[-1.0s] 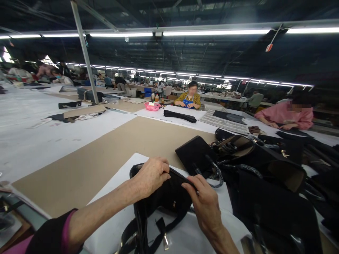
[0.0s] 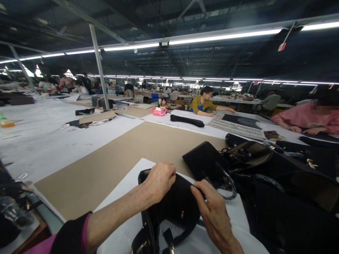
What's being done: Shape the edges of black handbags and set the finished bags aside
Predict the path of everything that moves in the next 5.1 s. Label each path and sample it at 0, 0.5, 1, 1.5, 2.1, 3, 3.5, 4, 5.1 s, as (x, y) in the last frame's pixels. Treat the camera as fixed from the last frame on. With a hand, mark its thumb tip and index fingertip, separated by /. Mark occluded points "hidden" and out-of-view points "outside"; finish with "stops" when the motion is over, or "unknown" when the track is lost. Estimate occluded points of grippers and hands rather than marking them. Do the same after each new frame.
black handbag with wrapped handles: (168, 208) (168, 209) (168, 210) (157, 216) (161, 218) (165, 224) (168, 218) (164, 217) (165, 212)
left hand: (171, 177)/(170, 182) (172, 177)/(171, 183) (172, 174)/(174, 180) (150, 187)/(156, 172) (151, 183)/(162, 178) (153, 196)/(175, 180) (163, 178)/(161, 182) (158, 176)/(160, 181) (159, 174)/(159, 177)
right hand: (194, 188)/(192, 192) (194, 187)/(193, 192) (182, 179)/(183, 177) (180, 180)/(182, 186) (186, 182)/(184, 186) (187, 182)/(188, 189) (183, 186)/(188, 187) (177, 181)/(179, 185) (174, 175)/(176, 180)

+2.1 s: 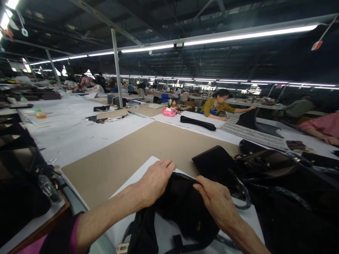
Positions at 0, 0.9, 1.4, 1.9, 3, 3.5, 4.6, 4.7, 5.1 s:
black handbag with wrapped handles: (172, 214) (176, 220) (179, 215) (176, 214) (176, 209) (177, 210) (173, 233) (174, 240) (164, 241)
left hand: (164, 179)/(175, 176) (167, 192)/(188, 179) (175, 176)/(173, 180) (171, 174)/(172, 179) (171, 173)/(171, 175) (175, 173)/(175, 175) (134, 225)/(141, 204) (128, 223)/(138, 212) (123, 228)/(135, 211)
right hand: (198, 184)/(195, 187) (199, 184)/(200, 190) (195, 187)/(200, 188) (188, 181)/(191, 185) (186, 175)/(187, 180) (186, 174)/(187, 182) (177, 179)/(182, 188) (184, 186)/(190, 196) (185, 193)/(192, 204)

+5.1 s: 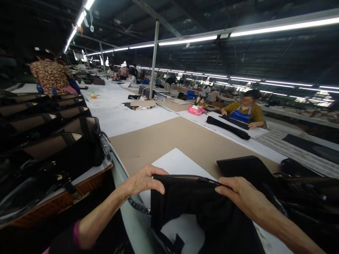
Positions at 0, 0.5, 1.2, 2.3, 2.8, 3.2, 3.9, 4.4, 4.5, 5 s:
black handbag with wrapped handles: (199, 215) (198, 219) (199, 205) (202, 202) (203, 201) (201, 200) (197, 205) (195, 202) stops
left hand: (168, 192)/(174, 184) (166, 183)/(170, 187) (170, 167)/(178, 171) (188, 167)/(188, 167) (194, 166)/(194, 169) (200, 167)/(196, 170) (192, 170)/(190, 172) (194, 167)/(189, 171) (192, 167)/(189, 171) (191, 168)/(189, 172)
right hand: (219, 187)/(226, 198) (216, 188)/(225, 201) (214, 178)/(222, 190) (215, 177)/(222, 189) (214, 177)/(223, 189) (215, 176)/(223, 188) (204, 175)/(210, 183) (200, 172)/(205, 176) (198, 171)/(202, 175) (198, 168)/(202, 177)

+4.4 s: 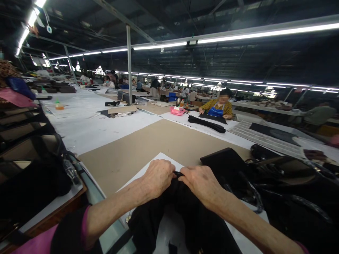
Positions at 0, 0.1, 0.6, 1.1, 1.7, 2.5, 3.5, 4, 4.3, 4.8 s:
black handbag with wrapped handles: (177, 213) (177, 213) (177, 213) (178, 216) (179, 219) (184, 228) (175, 214) (175, 205) (175, 200) (175, 194)
left hand: (174, 174)/(170, 178) (172, 174)/(169, 179) (171, 175)/(170, 180) (165, 187)/(160, 186) (166, 174)/(163, 181) (153, 204)/(153, 212) (153, 206)/(156, 218) (110, 206)/(115, 214) (123, 191)/(127, 184) (151, 181)/(150, 161)
right hand: (181, 178)/(185, 181) (179, 177)/(183, 180) (178, 174)/(183, 182) (173, 177)/(177, 178) (172, 174)/(177, 178) (199, 175)/(204, 189) (164, 200)/(154, 194) unknown

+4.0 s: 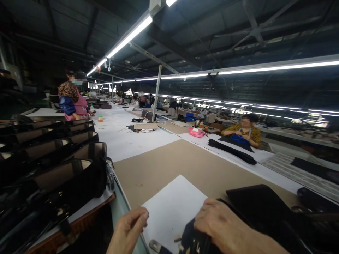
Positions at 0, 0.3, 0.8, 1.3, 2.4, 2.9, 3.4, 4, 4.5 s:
black handbag with wrapped handles: (207, 234) (205, 229) (204, 223) (201, 245) (205, 253) (209, 251) (208, 253) (207, 250) (204, 246)
left hand: (150, 214)/(151, 225) (157, 204)/(157, 199) (182, 201)/(179, 180) (180, 204)/(190, 195) (187, 204)/(194, 202) (212, 218)/(216, 225) (208, 217)/(217, 222) (208, 212)/(205, 216) (207, 204)/(205, 211)

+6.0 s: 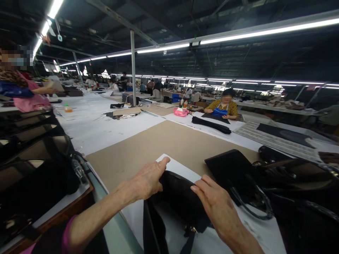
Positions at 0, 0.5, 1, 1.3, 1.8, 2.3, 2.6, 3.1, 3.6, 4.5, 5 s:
black handbag with wrapped handles: (172, 208) (173, 212) (170, 212) (166, 214) (167, 215) (170, 214) (171, 214) (175, 213) (148, 219) (134, 215) (131, 214)
left hand: (162, 188)/(169, 167) (163, 184)/(167, 187) (167, 178)/(166, 185) (167, 177)/(165, 182) (167, 178)/(167, 182) (164, 177)/(170, 180) (164, 181)/(166, 184) (165, 196)/(165, 174) (168, 181)/(171, 177) (114, 198)/(119, 185) (112, 198)/(116, 187)
right hand: (194, 185)/(196, 195) (199, 187)/(200, 197) (186, 185)/(189, 185) (182, 187)/(183, 185) (181, 181)/(184, 187) (182, 180)/(186, 187) (183, 182)/(185, 186) (184, 178)/(189, 186) (184, 202)/(187, 192) (143, 187)/(138, 186) (137, 188)/(142, 194)

